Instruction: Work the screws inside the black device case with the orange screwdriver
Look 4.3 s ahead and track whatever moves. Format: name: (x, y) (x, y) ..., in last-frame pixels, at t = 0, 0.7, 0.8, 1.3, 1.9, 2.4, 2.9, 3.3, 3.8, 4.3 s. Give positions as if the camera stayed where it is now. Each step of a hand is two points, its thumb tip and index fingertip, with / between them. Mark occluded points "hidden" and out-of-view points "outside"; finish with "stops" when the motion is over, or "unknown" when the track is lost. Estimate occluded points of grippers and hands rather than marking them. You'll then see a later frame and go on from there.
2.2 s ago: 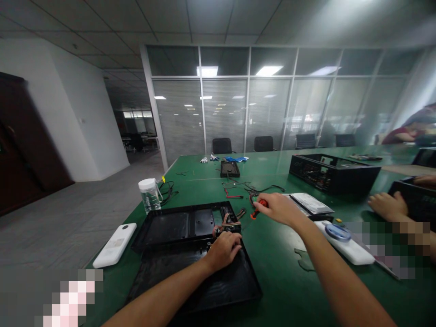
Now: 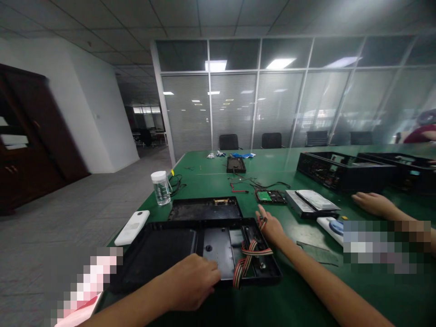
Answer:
orange screwdriver: hidden (260, 221) (261, 221) (263, 221) (262, 222) (262, 222) (270, 201) (257, 222) (255, 222) (245, 217)
left hand: (211, 293)/(213, 289) (218, 232)/(219, 232) (217, 228)/(217, 232) (213, 228)/(214, 230) (234, 225)/(235, 228) (238, 228)/(240, 229) (238, 230)/(239, 231) stops

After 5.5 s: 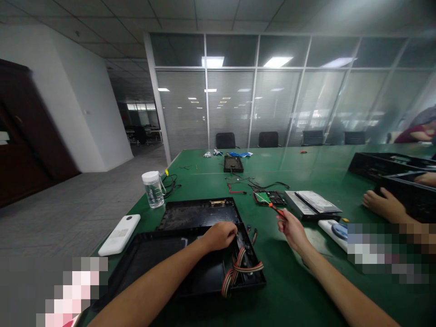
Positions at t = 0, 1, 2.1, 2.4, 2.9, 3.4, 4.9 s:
orange screwdriver: (272, 206) (267, 302) (266, 244) (266, 234) (266, 229) (266, 229) (269, 226)
black case panel with ribbon cables: (191, 264) (193, 268) (191, 222) stops
black case panel with gold strip: (200, 214) (202, 214) (193, 273) (189, 279) stops
left hand: (234, 237)/(236, 237) (215, 228)/(209, 226) (204, 322)/(207, 317) outside/(200, 322) (240, 255)/(240, 245) (239, 246)/(240, 249) (237, 247)/(239, 249)
right hand: (284, 213)/(279, 217) (278, 304)/(267, 291) (245, 234)/(241, 229) (268, 232)/(260, 223) (263, 229)/(257, 226) (262, 229)/(258, 230) (280, 213)/(277, 217)

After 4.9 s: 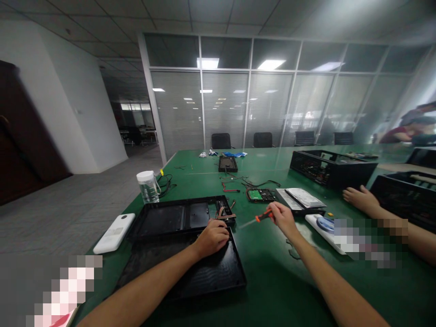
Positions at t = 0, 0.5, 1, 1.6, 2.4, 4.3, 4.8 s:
orange screwdriver: (258, 219) (247, 227) (239, 226) (233, 227) (266, 206) hidden (261, 216)
black case panel with ribbon cables: (183, 219) (183, 219) (183, 219) (183, 219) (183, 219) (193, 261) (179, 258)
left hand: (229, 239)/(230, 242) (227, 239)/(228, 236) (227, 239)/(229, 235) (231, 242)/(228, 243) (231, 244)/(229, 249) (190, 307)/(186, 304) (192, 271)/(187, 267)
right hand: (268, 206)/(266, 210) (260, 218)/(256, 222) (243, 215)/(249, 218) (232, 216)/(241, 216) (279, 207)/(277, 215) (252, 227)/(245, 217) (262, 220)/(261, 222)

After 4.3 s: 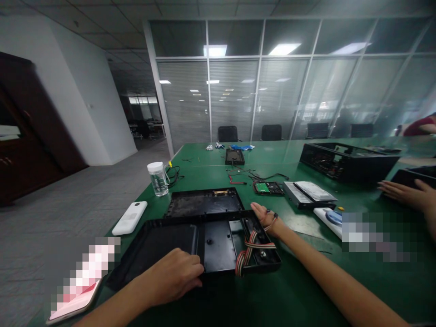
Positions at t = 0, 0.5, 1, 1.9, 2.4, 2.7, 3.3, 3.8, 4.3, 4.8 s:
orange screwdriver: hidden (268, 207) (251, 214) (258, 210) (256, 201) (251, 211) (241, 209) (237, 205) stops
black case panel with ribbon cables: (201, 245) (188, 241) stops
left hand: (199, 283)/(196, 280) (200, 253)/(196, 250) (213, 230)/(212, 233) (231, 218)/(233, 218) stops
right hand: (258, 217)/(251, 208) (268, 212)/(268, 213) (248, 218)/(251, 225) (255, 213)/(257, 219) (267, 203)/(266, 205) (263, 202)/(263, 209) (244, 201)/(247, 202) (236, 192)/(245, 196) stops

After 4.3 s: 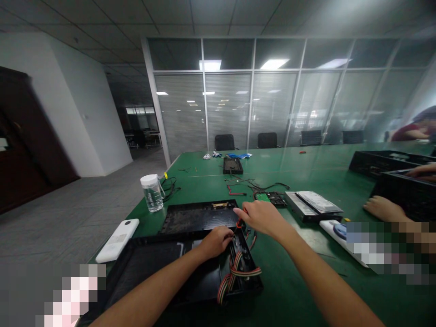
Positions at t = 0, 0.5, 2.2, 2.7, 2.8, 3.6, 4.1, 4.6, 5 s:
orange screwdriver: (239, 225) (239, 226) hidden (256, 275) (246, 260) (271, 224) (255, 234) (257, 231) (258, 231)
black case panel with ribbon cables: (187, 270) (187, 270) (198, 279) (197, 265) (207, 257) (188, 232) stops
black case panel with gold strip: (201, 218) (201, 218) (203, 220) (203, 221) (201, 233) (187, 292) stops
left hand: (231, 240)/(234, 240) (231, 240)/(234, 240) (204, 238)/(204, 232) (203, 245)/(205, 242) (202, 263)/(203, 261) outside (212, 249)/(211, 243) (240, 264)/(239, 261) (237, 255)/(241, 257)
right hand: (237, 211)/(245, 213) (236, 212)/(245, 216) (272, 315)/(271, 314) (262, 270)/(256, 272) (254, 256)/(246, 255) (272, 226)/(264, 224) (252, 237)/(246, 233) (254, 233)/(253, 237) (255, 233)/(253, 235)

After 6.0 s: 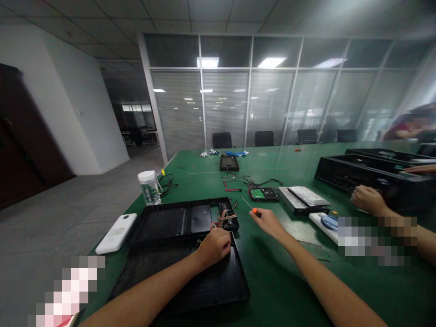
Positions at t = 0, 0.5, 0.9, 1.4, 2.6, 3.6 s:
orange screwdriver: (255, 212) (256, 210) (245, 228) (246, 227) (234, 228) (251, 232)
right hand: (251, 213)/(253, 219) (267, 204)/(265, 205) (253, 216)/(253, 220) (254, 215)/(254, 219) (233, 215)/(238, 214) (259, 213)/(262, 224)

